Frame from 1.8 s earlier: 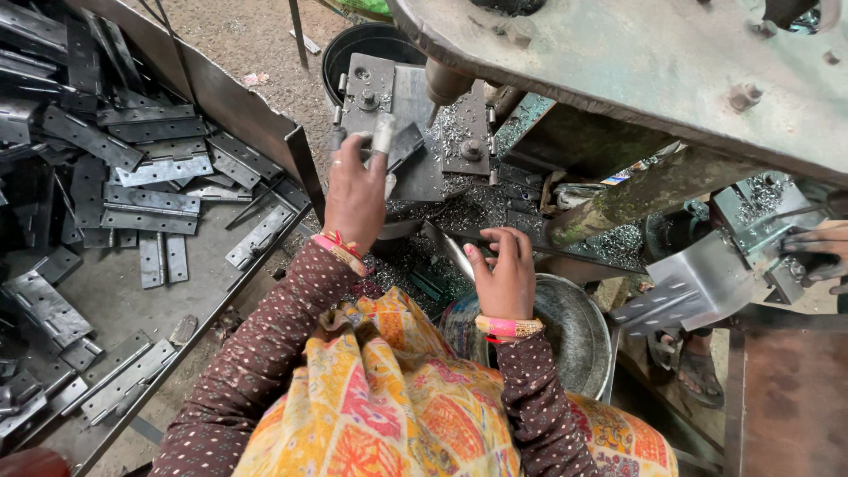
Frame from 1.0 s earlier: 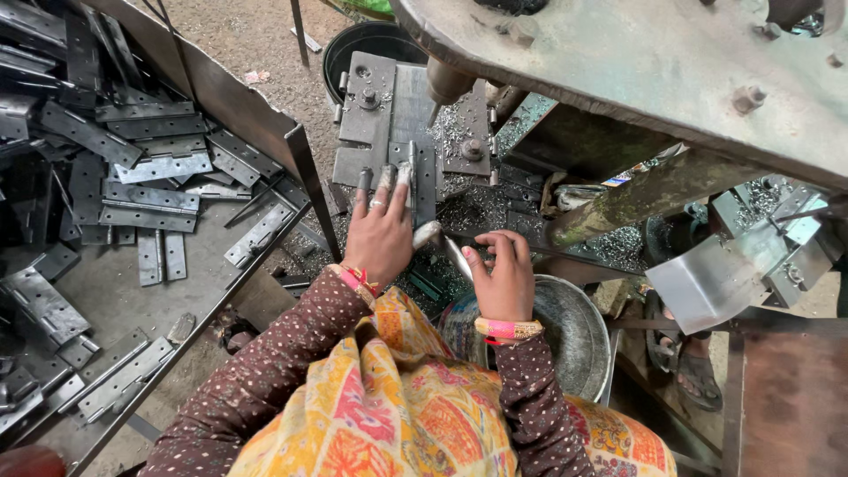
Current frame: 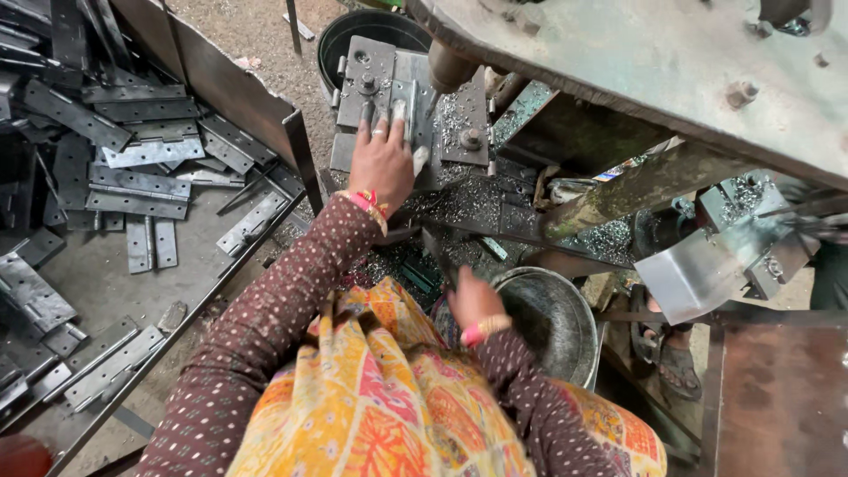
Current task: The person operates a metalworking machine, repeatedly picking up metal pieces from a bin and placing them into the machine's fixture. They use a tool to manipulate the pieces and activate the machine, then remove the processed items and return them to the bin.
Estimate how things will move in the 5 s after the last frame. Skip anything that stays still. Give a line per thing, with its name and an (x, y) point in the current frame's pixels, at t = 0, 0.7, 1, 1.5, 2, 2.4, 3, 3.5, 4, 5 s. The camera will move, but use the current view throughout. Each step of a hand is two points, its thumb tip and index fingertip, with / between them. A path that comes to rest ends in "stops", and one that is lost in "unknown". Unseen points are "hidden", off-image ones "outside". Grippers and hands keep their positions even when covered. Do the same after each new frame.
steel butt hinge: (412, 114) (410, 130) (413, 117) (416, 102) (414, 77) (411, 83) (411, 83) (411, 83) (411, 83) (411, 75)
steel butt hinge: (138, 192) (138, 192) (138, 192) (138, 192) (138, 192) (138, 192) (150, 215) (150, 213) (280, 107) (411, 146)
metal machine lever handle: (444, 265) (439, 277) (448, 253) (445, 263) (444, 265) (450, 250) (448, 250) (457, 252) (448, 258) (437, 270)
left hand: (404, 161)/(398, 143) (401, 188)/(397, 174) (401, 178)/(397, 169) (399, 165)/(396, 164) (401, 146)/(399, 143) (174, 174)/(166, 154) (142, 244)/(130, 226) (148, 239)/(138, 228) (275, 165)/(274, 138) (401, 188)/(397, 171)

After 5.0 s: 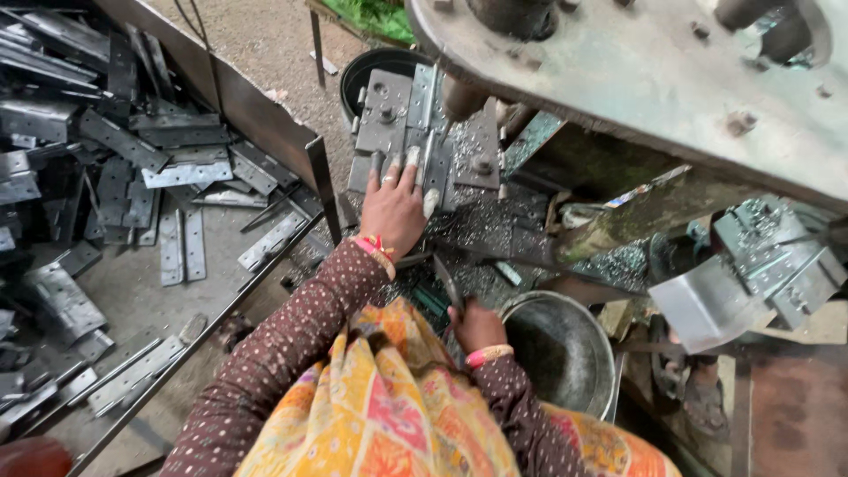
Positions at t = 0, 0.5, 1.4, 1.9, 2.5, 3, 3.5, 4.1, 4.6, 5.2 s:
steel butt hinge: (428, 97) (433, 74) hidden hidden hidden hidden hidden hidden hidden hidden
steel butt hinge: (427, 164) (429, 137) (425, 143) (424, 127) (424, 111) (430, 200) (397, 153) (426, 159) (425, 142) (432, 123)
metal machine lever handle: (449, 286) (456, 281) (456, 277) (447, 287) (452, 282) (471, 282) (465, 272) (449, 285) (462, 273) (463, 274)
left hand: (416, 205)/(412, 189) (423, 187)/(415, 178) (414, 191)/(411, 180) (416, 181)/(412, 179) (412, 159)/(407, 161) (424, 229)/(428, 209) (397, 187)/(391, 166) (417, 194)/(413, 167) (420, 178)/(412, 164) (421, 172)/(416, 166)
right hand: (449, 306)/(467, 305) (454, 303)/(478, 303) (448, 305)/(473, 301) (442, 312)/(465, 305) (448, 301)/(473, 300) (486, 253)/(510, 243) (479, 256)/(501, 246) (447, 307)/(471, 287) (454, 300)/(478, 290) (455, 300)/(480, 292)

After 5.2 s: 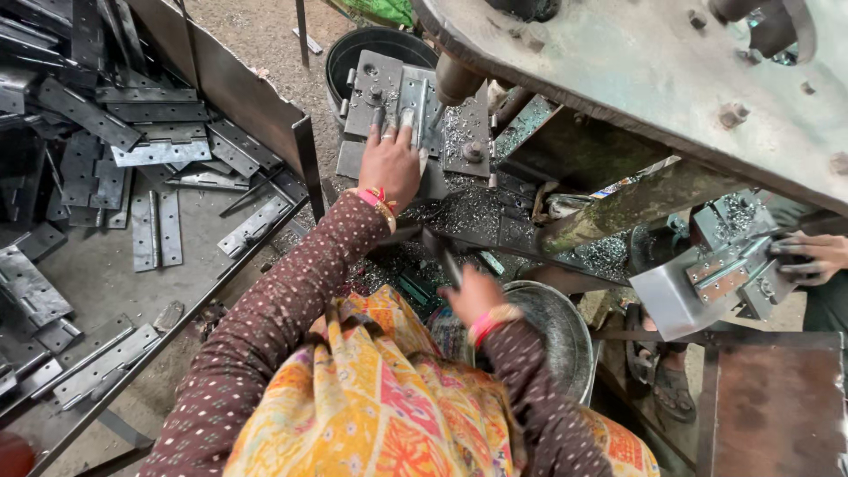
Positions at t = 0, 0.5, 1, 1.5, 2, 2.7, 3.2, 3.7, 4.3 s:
steel butt hinge: (421, 114) (417, 113) (415, 105) (410, 88) stops
steel butt hinge: (156, 229) (156, 229) (156, 229) (156, 229) (162, 230) (172, 245) (171, 288) (159, 286) (211, 215)
left hand: (410, 163)/(405, 157) (409, 175)/(404, 165) (405, 166)/(400, 158) (387, 169)/(384, 161) (177, 256)/(171, 253) (175, 223)/(151, 220) (177, 277)/(165, 264) (157, 293)/(153, 275) (199, 201)/(183, 171)
right hand: (442, 291)/(466, 283) (441, 285)/(466, 276) (439, 290)/(466, 281) (443, 291)/(462, 284) (447, 283)/(476, 290) (452, 279)/(476, 285) (445, 279)/(469, 280) (450, 276)/(478, 286) (452, 284)/(474, 283)

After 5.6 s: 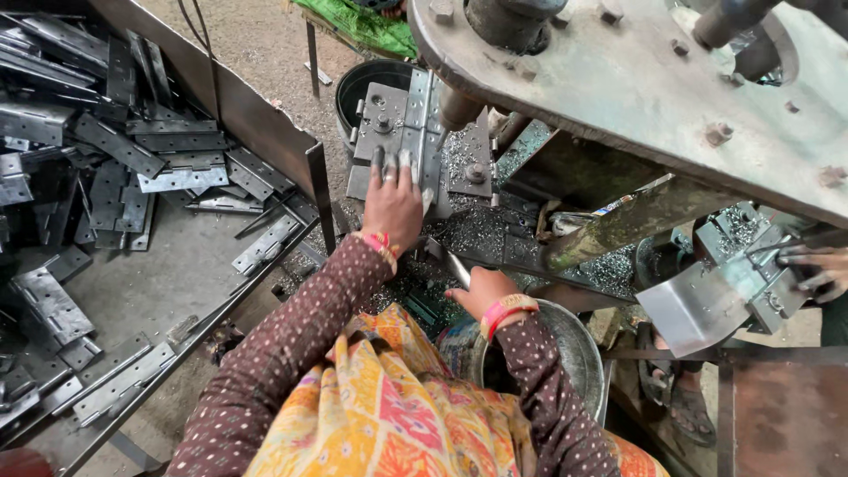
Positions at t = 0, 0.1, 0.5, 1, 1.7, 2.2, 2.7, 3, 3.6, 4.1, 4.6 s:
steel butt hinge: (421, 162) (422, 151) (421, 147) (421, 134) (422, 123) (424, 201) (397, 161) (397, 159) (410, 166) (415, 164) (416, 150)
metal machine lever handle: (457, 269) (456, 273) (453, 274) (442, 285) (455, 273) (452, 269) (453, 272) (452, 271) (434, 288) (440, 289) (449, 273)
left hand: (412, 196)/(405, 183) (414, 189)/(405, 177) (409, 191)/(405, 176) (411, 187)/(406, 177) (410, 182)/(408, 176) (419, 214)/(420, 199) (384, 178)/(365, 155) (385, 188)/(369, 161) (408, 209)/(401, 194) (398, 206)/(394, 189) (410, 195)/(404, 183)
right hand: (450, 296)/(476, 290) (449, 300)/(474, 294) (443, 303)/(471, 295) (438, 313)/(461, 308) (452, 288)/(472, 284) (468, 254)/(491, 247) (460, 261)/(480, 253) (458, 264)/(477, 257) (436, 310)/(455, 301) (438, 313)/(460, 311) (441, 303)/(465, 296)

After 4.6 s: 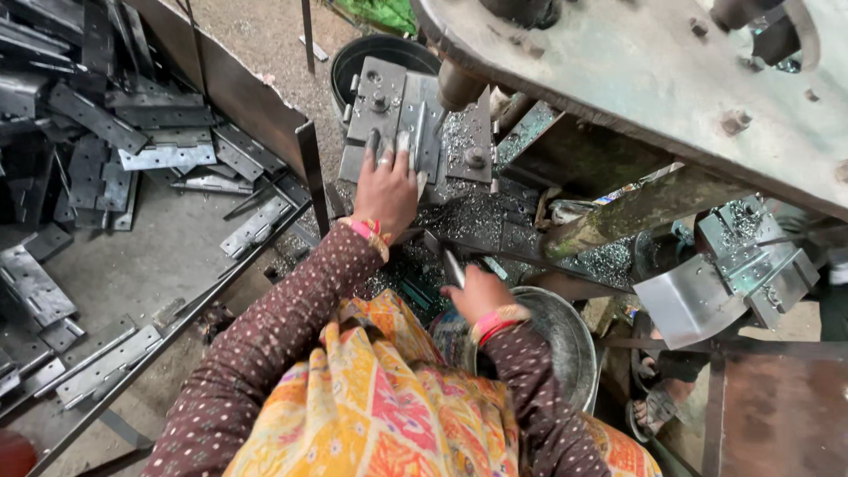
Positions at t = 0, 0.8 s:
steel butt hinge: (419, 138) (421, 120)
right hand: (442, 295)/(467, 288) (435, 310)/(459, 309)

